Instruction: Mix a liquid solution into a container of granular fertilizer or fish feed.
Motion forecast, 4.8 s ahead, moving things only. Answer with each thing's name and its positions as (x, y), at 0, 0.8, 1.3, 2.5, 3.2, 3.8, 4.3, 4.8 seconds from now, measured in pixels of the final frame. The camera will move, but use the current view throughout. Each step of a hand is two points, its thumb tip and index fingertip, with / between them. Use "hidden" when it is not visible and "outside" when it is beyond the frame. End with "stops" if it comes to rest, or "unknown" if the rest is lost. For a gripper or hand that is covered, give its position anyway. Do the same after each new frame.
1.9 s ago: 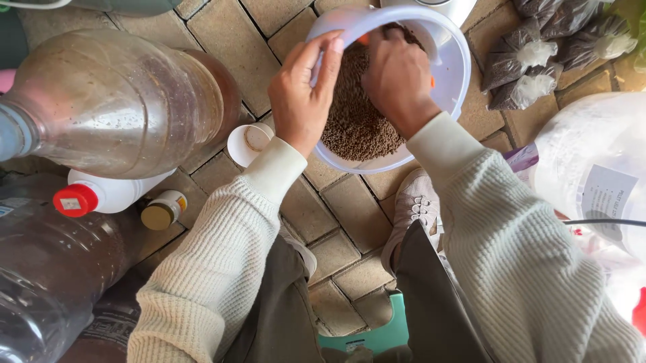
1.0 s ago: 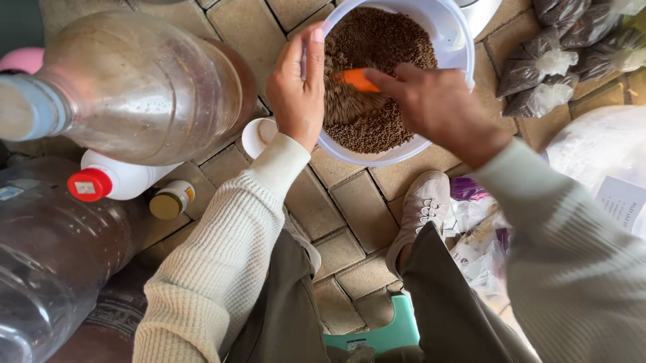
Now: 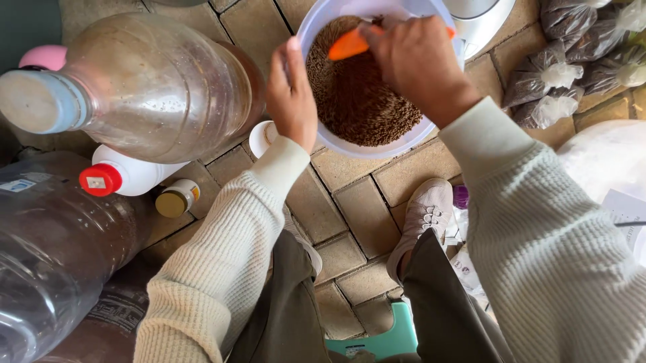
translucent plastic bucket of brown pellets: (378, 71) (414, 107) (422, 83) (389, 105) stops
orange plastic scoop: (359, 41) (384, 104) (403, 61) (434, 74) (423, 76) (378, 101) (384, 80) (396, 71)
left hand: (298, 46)/(312, 48) (360, 83)/(339, 60) (372, 145)/(344, 112) (351, 157)/(328, 127) (358, 159)/(326, 120) stops
right hand: (387, 46)/(378, 27) (411, 125)/(398, 93) (423, 94)/(422, 51) (451, 119)/(443, 75) (437, 113)/(435, 78) (406, 100)/(374, 91) (412, 95)/(379, 69) (419, 88)/(410, 69)

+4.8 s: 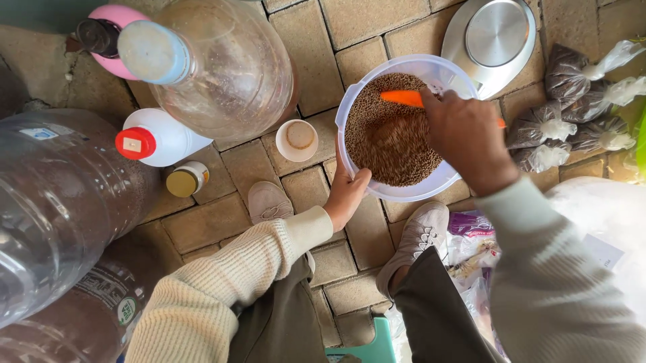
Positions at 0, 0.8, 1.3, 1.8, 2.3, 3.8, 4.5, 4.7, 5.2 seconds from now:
translucent plastic bucket of brown pellets: (408, 128) (429, 120) (412, 136) (393, 132) (401, 135) (409, 152) (407, 157) (404, 155) (406, 147)
orange plastic scoop: (416, 100) (424, 148) (394, 141) (385, 95) (387, 140) (402, 158) (388, 124) (406, 153) (418, 116)
left hand: (367, 174)/(342, 132) (382, 118)/(354, 83) (357, 153)/(351, 116) (353, 177)/(336, 146) (362, 176)/(341, 139) (377, 112)/(375, 96) (381, 118)/(380, 100) (376, 114)/(371, 96) (373, 106)/(370, 88)
right hand: (435, 119)/(429, 101) (464, 167)/(446, 140) (422, 166)/(408, 130) (393, 110)/(396, 100) (419, 155)/(392, 135) (422, 183)/(402, 156) (409, 136)/(391, 119) (438, 166)/(404, 144) (441, 150)/(437, 115)

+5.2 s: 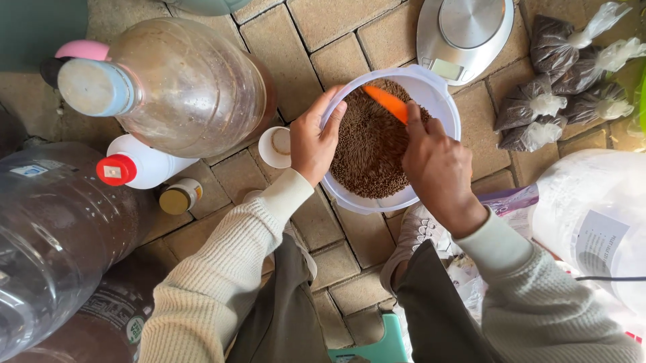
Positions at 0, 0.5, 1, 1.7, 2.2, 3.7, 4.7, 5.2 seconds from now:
translucent plastic bucket of brown pellets: (389, 139) (391, 142) (393, 145) (396, 148) (393, 149) (393, 119) stops
orange plastic scoop: (396, 107) (373, 138) (372, 102) (367, 114) (365, 116) (405, 134) (391, 136) (377, 137)
left hand: (344, 103)/(341, 86) (348, 107)/(345, 91) (354, 109)/(354, 90) (364, 108)/(363, 90) (361, 106)/(359, 87) (343, 153)/(306, 126) (327, 127)/(301, 83) (338, 167)/(310, 118)
right hand: (423, 139)/(415, 104) (399, 157)/(365, 131) (384, 112)/(383, 108) (389, 123)/(381, 103) (388, 133)/(377, 102) (422, 151)/(429, 158) (418, 139)/(391, 123) (406, 136)/(374, 126)

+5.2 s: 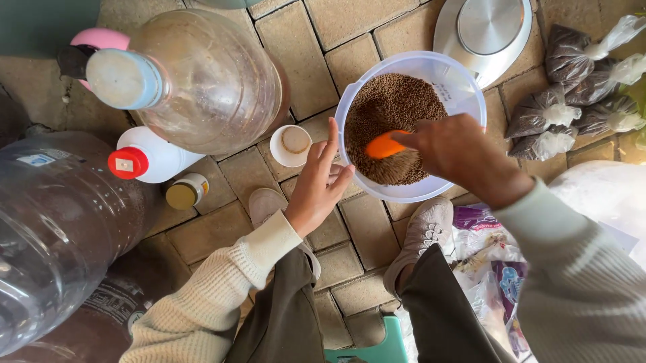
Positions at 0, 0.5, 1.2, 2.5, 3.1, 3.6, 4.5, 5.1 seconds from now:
translucent plastic bucket of brown pellets: (411, 126) (411, 126) (411, 126) (418, 107) (408, 108) (413, 111) (412, 136) (416, 137)
orange plastic scoop: (396, 143) (445, 95) (445, 95) (438, 101) (407, 64) (441, 78) (414, 95) (438, 106)
left hand: (354, 170)/(330, 119) (356, 169)/(332, 116) (353, 170)/(329, 117) (374, 162)/(338, 106) (355, 137)/(334, 88) (354, 127)/(344, 77) (388, 95)/(392, 79) (392, 95)/(395, 78)
right hand: (424, 144)/(392, 131) (416, 145)/(421, 141) (430, 134)/(433, 117) (454, 98)/(455, 96) (438, 69)/(424, 51) (455, 97)/(457, 73) (421, 107)/(427, 84) (446, 140)/(454, 104)

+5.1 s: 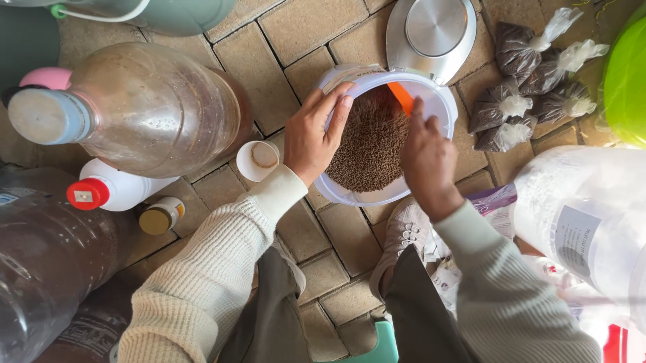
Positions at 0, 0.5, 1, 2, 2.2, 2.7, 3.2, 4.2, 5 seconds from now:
orange plastic scoop: (406, 101) (361, 106) (385, 91) (371, 90) (377, 105) (395, 153) (341, 107) (383, 90) (377, 89)
left hand: (348, 100)/(350, 82) (342, 103)/(346, 86) (340, 101)/(344, 84) (331, 106)/(338, 88) (332, 103)/(337, 89) (324, 90)/(327, 72) (323, 97)/(326, 80) (330, 106)/(334, 88) (333, 104)/(337, 86)
right hand: (419, 134)/(420, 97) (374, 107)/(368, 101) (395, 111)/(397, 88) (375, 98)/(374, 95) (366, 106)/(366, 106) (438, 146)/(398, 144) (369, 127)/(355, 94) (394, 113)/(399, 83) (383, 112)/(384, 87)

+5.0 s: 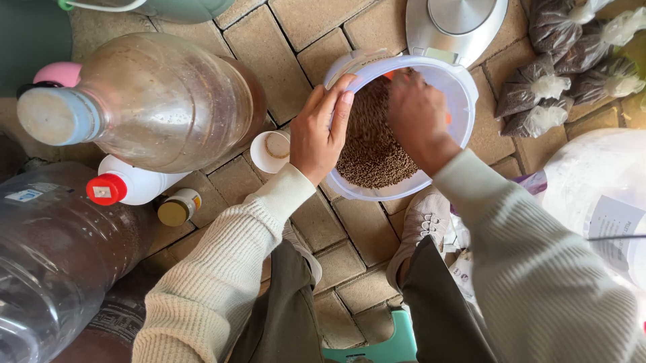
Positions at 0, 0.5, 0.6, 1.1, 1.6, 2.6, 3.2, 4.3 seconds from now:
translucent plastic bucket of brown pellets: (398, 125) (396, 119) (394, 112) (382, 89) (388, 113) (384, 127) (415, 148) (415, 149)
orange plastic scoop: (394, 77) (369, 118) (384, 117) (390, 113) (402, 110) (362, 149) (396, 119) hidden
left hand: (346, 96)/(352, 75) (339, 81)/(344, 60) (334, 72)/(340, 53) (337, 131)/(287, 108) (330, 139)/(301, 92) (318, 112)/(313, 99) (386, 124)/(381, 103) (376, 131)/(369, 110)
right hand: (399, 102)/(401, 75) (392, 129)/(362, 115) (406, 122)/(376, 112) (400, 105)/(406, 107) (418, 116)/(392, 98) (385, 158)/(358, 138) (407, 126)/(399, 110) (411, 150)/(384, 131)

